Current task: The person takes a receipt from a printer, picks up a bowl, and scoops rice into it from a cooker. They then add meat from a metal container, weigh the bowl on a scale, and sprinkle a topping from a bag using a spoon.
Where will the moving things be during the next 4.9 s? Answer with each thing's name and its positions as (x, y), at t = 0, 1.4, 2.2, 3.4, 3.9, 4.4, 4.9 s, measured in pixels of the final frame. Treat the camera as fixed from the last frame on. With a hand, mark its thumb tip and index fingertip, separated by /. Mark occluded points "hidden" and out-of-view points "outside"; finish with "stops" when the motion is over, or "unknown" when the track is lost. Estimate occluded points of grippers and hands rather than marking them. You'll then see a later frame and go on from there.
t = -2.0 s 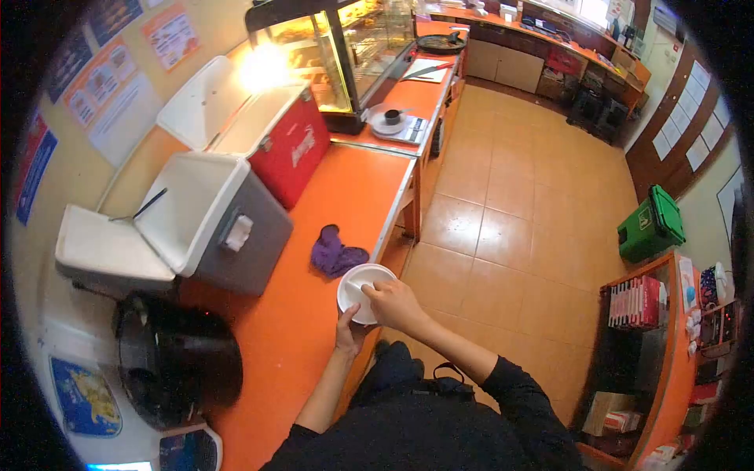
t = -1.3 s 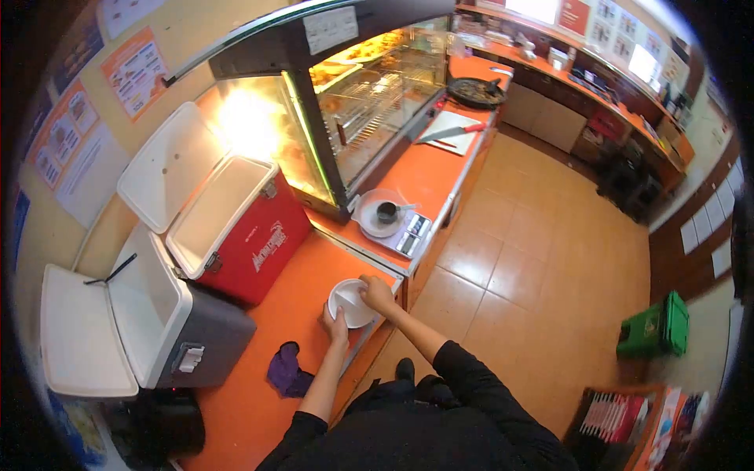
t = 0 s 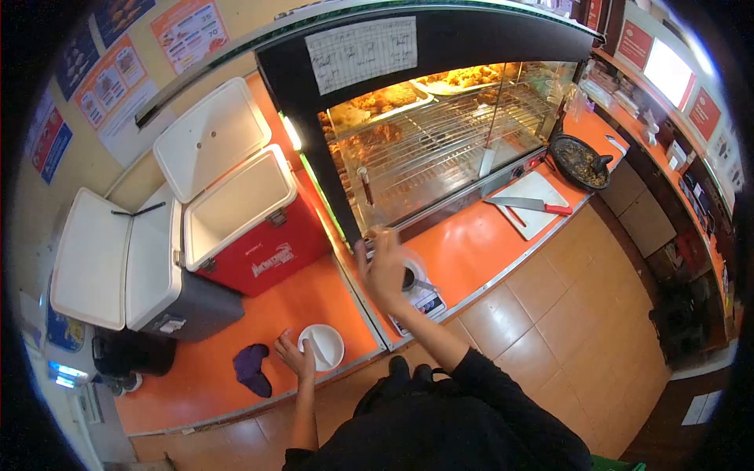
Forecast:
sliding glass door: (418, 159) (502, 113) (516, 111) (511, 115) stops
square steel pan of meat: hidden hidden hidden (473, 237) (471, 260) stops
square steel lid: hidden hidden hidden (473, 230) (471, 252) (445, 187) (424, 144)
left hand: (307, 339)/(294, 332) (417, 100)/(425, 89) (418, 108)/(426, 100) (472, 265)/(456, 256) (467, 285)/(454, 276) (441, 216)/(426, 207) (411, 164)/(407, 165)
right hand: (360, 246)/(370, 233) (489, 133)/(497, 140) (501, 131)/(508, 136) (509, 236)/(502, 223) (501, 261)/(496, 246) (485, 193)/(478, 180) (505, 186)/(497, 184)

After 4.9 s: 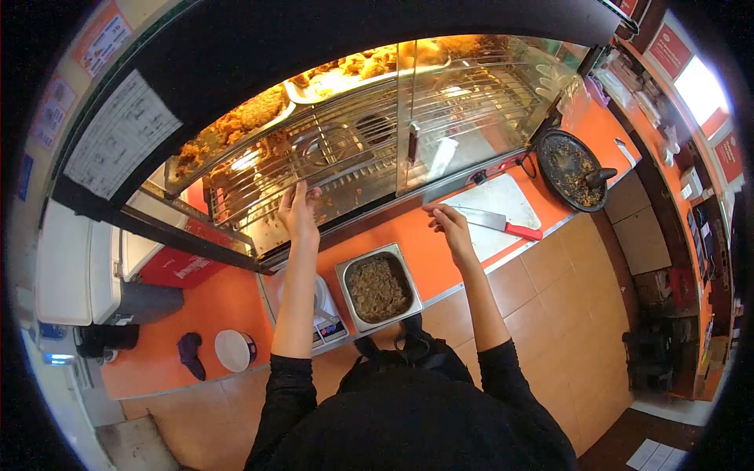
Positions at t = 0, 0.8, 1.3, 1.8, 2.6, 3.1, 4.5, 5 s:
metal measuring scoop: (304, 299) (304, 299) (304, 299) (307, 298) (359, 299) (366, 310) (387, 290) (387, 295)
left hand: (302, 182)/(301, 180) (295, 270)/(290, 264) (281, 320)/(278, 315) (256, 350)/(251, 356) (346, 325)/(352, 316) (357, 319)/(352, 302) (381, 368)/(380, 362) (371, 406)/(350, 397)
right hand: (435, 211)/(426, 206) (487, 174)/(480, 179) (484, 185)/(482, 198) (324, 318)/(321, 302) (370, 320)/(364, 317) (382, 328)/(373, 323) (417, 277)/(412, 283) (427, 265)/(420, 278)

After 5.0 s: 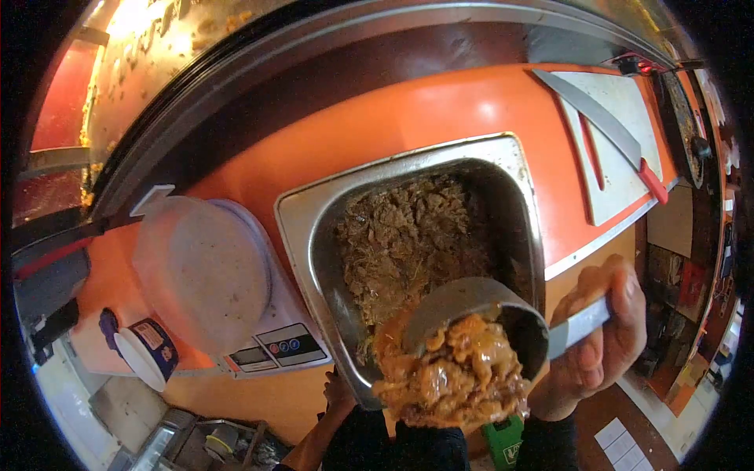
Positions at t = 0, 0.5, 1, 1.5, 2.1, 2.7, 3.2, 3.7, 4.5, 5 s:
metal measuring scoop: (477, 341) (487, 345) (415, 289) (415, 304) (409, 319) (468, 260) stops
left hand: (361, 385)/(332, 369) (364, 385)/(340, 371) (382, 393)/(342, 372) (392, 394)/(359, 377) (394, 395)/(361, 381) (389, 395)/(355, 379) (388, 394)/(354, 377) stops
right hand: (631, 269)/(604, 311) (637, 250)/(605, 300) (477, 364)/(488, 344) (485, 395)/(492, 383) (446, 404)/(444, 410) (596, 274)/(583, 281) (397, 296)/(399, 283) (390, 279)/(395, 264) (390, 292)/(399, 283) outside

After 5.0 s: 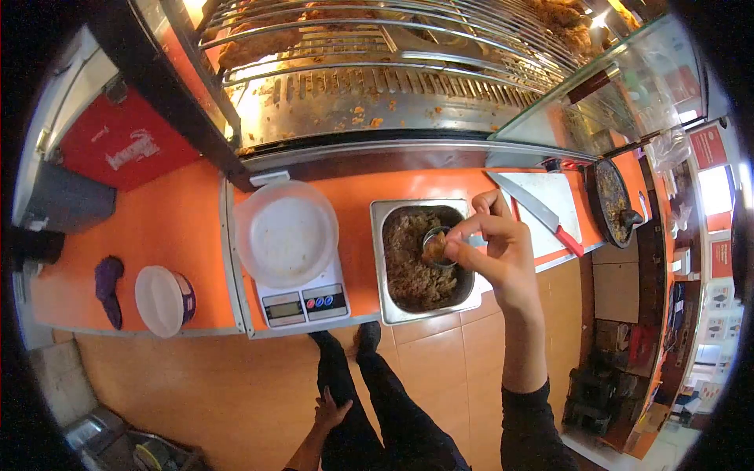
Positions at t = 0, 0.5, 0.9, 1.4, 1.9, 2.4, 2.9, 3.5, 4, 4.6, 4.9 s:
white divided paper bowl: (164, 300) (164, 300) (164, 300) (164, 300) (164, 300) (166, 295) (166, 288) (277, 234) stops
metal measuring scoop: (441, 246) (441, 246) (441, 246) (441, 246) (437, 246) (426, 251) (431, 249) (448, 245) (431, 255) (409, 285) (410, 288)
small piece of meat: (435, 248) (538, 347) hidden hidden hidden hidden hidden hidden hidden hidden hidden
left hand: (353, 403)/(323, 387) (351, 401)/(321, 383) (350, 399)/(319, 386) (347, 401)/(321, 388) (194, 369)/(191, 363) (152, 305)/(151, 293) (153, 308)/(144, 281) (246, 259)/(236, 222) (252, 261)/(236, 240) (399, 324)/(380, 291) (396, 317)/(378, 286)
right hand: (447, 255)/(454, 243) (553, 360)/(552, 336) (569, 304)/(564, 282) (460, 259)/(458, 241) (487, 229)/(490, 229) (486, 226)/(469, 233) (491, 230)/(477, 235) (501, 253)/(487, 250) (450, 284)/(449, 277) (425, 308)/(428, 302) (434, 287)/(429, 293)

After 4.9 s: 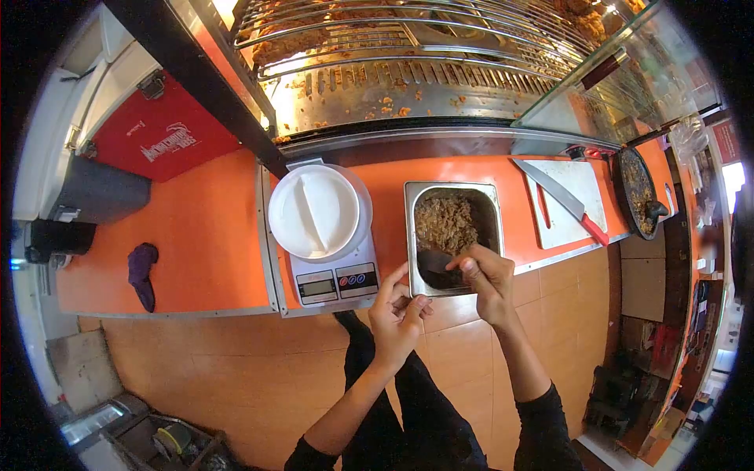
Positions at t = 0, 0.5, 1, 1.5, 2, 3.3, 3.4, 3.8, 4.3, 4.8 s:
metal measuring scoop: (437, 266) (448, 259) (467, 215) (464, 221) (369, 185) (403, 186) (452, 201) (456, 228) (452, 237) (456, 242)
left hand: (424, 294)/(407, 265) (424, 294)/(413, 273) (412, 283)/(398, 264) (302, 272)/(283, 262) (289, 238)/(271, 211) (293, 242)/(284, 226) (294, 243)/(285, 228) (296, 246)/(289, 235) (295, 249)/(286, 238) (386, 282)/(385, 264)
right hand: (459, 264)/(455, 271) (510, 246)/(484, 253) (540, 212)/(513, 213) (529, 215)/(505, 217) (442, 167)/(420, 176) (448, 204)/(432, 200) (483, 222)/(474, 217) (476, 264)/(474, 256) (475, 261)/(474, 256) (480, 265)/(475, 263)

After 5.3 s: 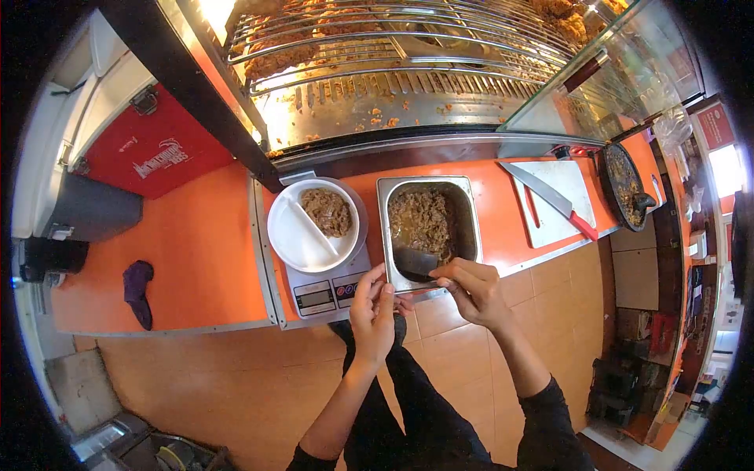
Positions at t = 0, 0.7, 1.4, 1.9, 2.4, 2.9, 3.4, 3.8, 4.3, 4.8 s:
metal measuring scoop: (416, 261) (433, 236) (447, 225) (396, 178) (326, 201) (327, 197) (331, 197) (335, 186) (332, 173) (340, 153)
left hand: (389, 284)/(387, 265) (375, 288)/(380, 274) (285, 262)/(262, 241) (290, 256)/(272, 233) (286, 258)/(267, 232) (288, 258)/(272, 230) (289, 260)/(274, 230) (288, 264)/(269, 234) (288, 270)/(267, 242) (289, 271)/(268, 242)
right hand: (443, 279)/(441, 273) (495, 214)/(478, 225) (514, 211)/(493, 219) (489, 167)/(470, 178) (386, 199)/(370, 202) (378, 206)/(367, 205) (390, 194)/(377, 195) (412, 174)/(396, 189) (418, 165)/(394, 168) (443, 156)/(414, 152)

